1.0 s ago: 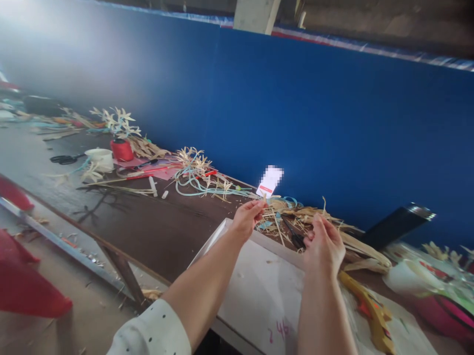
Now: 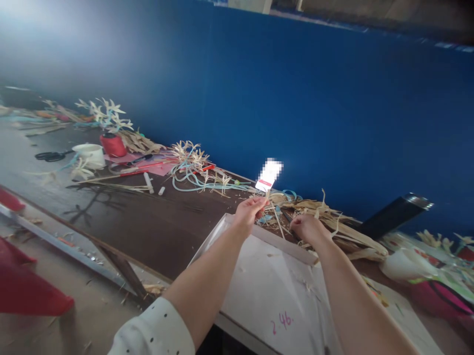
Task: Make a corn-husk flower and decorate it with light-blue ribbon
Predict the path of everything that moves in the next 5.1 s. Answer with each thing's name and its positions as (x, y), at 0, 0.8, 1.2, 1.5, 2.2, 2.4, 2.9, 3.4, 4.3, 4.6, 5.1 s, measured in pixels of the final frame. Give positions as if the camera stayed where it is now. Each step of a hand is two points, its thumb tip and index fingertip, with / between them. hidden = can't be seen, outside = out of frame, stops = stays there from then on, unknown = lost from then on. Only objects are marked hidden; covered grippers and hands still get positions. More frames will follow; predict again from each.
short light-blue ribbon piece: (267, 197) (268, 198) (269, 200) (264, 201) (261, 197) (259, 196) (259, 196) (261, 198) (277, 211) (281, 214) (283, 215)
left hand: (268, 199)/(268, 202) (267, 200)/(267, 202) (263, 197)/(265, 200) (262, 195)/(260, 200) (259, 197)/(258, 199) (258, 196)/(256, 197) (258, 198)/(256, 198) (260, 199)/(259, 200) (275, 205)/(271, 207) (279, 208)/(275, 210) (277, 207)/(276, 209)
right hand: (292, 226)/(291, 227) (284, 248)/(281, 248) (281, 204)/(280, 205) (278, 206)/(276, 206) (283, 213)/(282, 211) (287, 215)/(282, 219) (297, 222)/(297, 217) (290, 233)/(287, 230) (290, 211)/(289, 212) (290, 210)/(289, 211) (295, 211)/(294, 212)

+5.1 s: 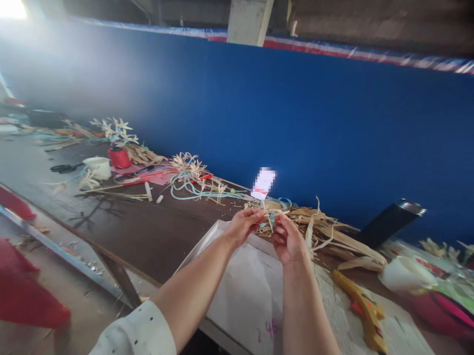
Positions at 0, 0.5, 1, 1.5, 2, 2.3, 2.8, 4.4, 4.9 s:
corn-husk flower: (274, 214) (272, 213) (274, 215) (275, 215) (276, 214) (276, 214) (274, 214) (266, 209) (264, 206)
yellow hot glue gun: (361, 304) (361, 304) (361, 304) (361, 304) (361, 304) (361, 304) (361, 304) hidden (378, 272)

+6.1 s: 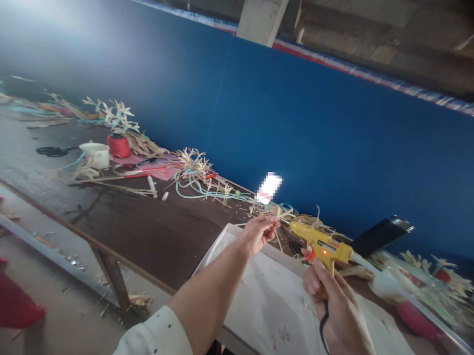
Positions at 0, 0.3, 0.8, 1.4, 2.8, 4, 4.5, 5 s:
yellow hot glue gun: (323, 247) (322, 245) (319, 244) (318, 245) (323, 246) (382, 324) stops
right hand: (317, 263)/(308, 252) (317, 261)/(309, 252) (312, 258)/(306, 253) (312, 258)/(303, 253) (313, 259)/(306, 257) (384, 305)/(387, 304) (287, 223)/(283, 218) (291, 227)/(288, 226)

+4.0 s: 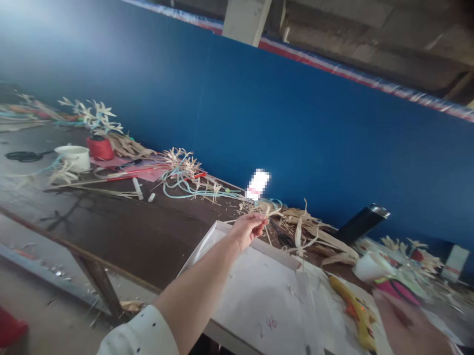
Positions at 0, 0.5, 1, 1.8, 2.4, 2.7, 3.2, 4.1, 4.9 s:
right hand: (360, 285)/(364, 284) (271, 216)/(269, 212) (275, 220)/(273, 219) (275, 221)/(275, 221) (274, 221)/(274, 221) (274, 222)/(274, 217) (272, 222)/(272, 219) (271, 222)/(273, 220) (262, 224)/(261, 220)

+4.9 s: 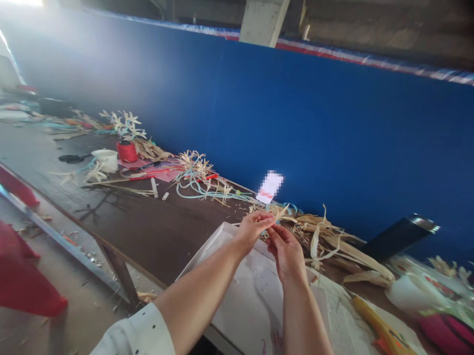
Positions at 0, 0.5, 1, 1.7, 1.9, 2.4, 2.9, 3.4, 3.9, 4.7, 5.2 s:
corn-husk flower: (278, 217) (281, 217) (289, 217) (288, 216) (287, 215) (293, 214) (289, 213) (281, 212) (276, 213) (277, 216) (283, 219)
left hand: (276, 220)/(274, 219) (279, 221)/(278, 219) (277, 222)/(276, 216) (276, 221)/(276, 222) (272, 218)/(273, 224) (255, 208)/(255, 219) (262, 214)/(265, 204) (270, 216)/(274, 208) (274, 219)/(274, 219) (275, 219)/(276, 222) (280, 225)/(281, 223)
right hand: (270, 229)/(269, 224) (273, 226)/(272, 225) (281, 224)/(281, 223) (278, 225)/(276, 223) (275, 225)/(274, 221) (281, 225)/(281, 220) (280, 226)/(279, 221) (275, 226)/(274, 223) (271, 227)/(268, 224) (269, 227)/(268, 224) (273, 226)/(272, 227)

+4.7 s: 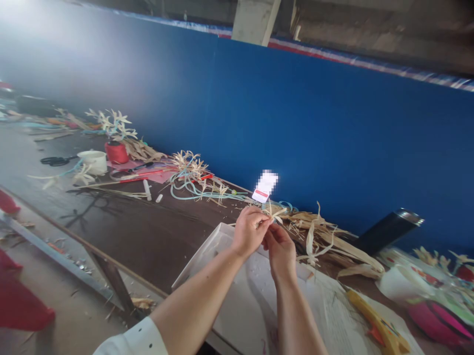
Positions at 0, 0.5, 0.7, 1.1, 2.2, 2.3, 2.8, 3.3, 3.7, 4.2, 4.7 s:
corn-husk flower: (273, 215) (279, 218) (280, 218) (280, 221) (281, 219) (280, 217) (282, 220) (281, 220) (282, 220) (284, 224) (286, 223)
left hand: (271, 219)/(272, 221) (277, 224)/(278, 222) (279, 226)/(280, 221) (279, 229)/(279, 215) (276, 224)/(279, 222) (275, 221)/(277, 221) (277, 224)/(279, 227) (276, 225)/(278, 227) (276, 225)/(277, 229) (279, 228)/(278, 232) (279, 228)/(279, 234)
right hand: (266, 226)/(265, 223) (270, 226)/(269, 226) (272, 227)/(272, 227) (278, 229)/(277, 224) (271, 225)/(272, 223) (269, 226)/(274, 221) (281, 227)/(280, 223) (281, 227)/(281, 222) (282, 228)/(281, 223) (283, 230)/(282, 227) (283, 229)/(284, 226)

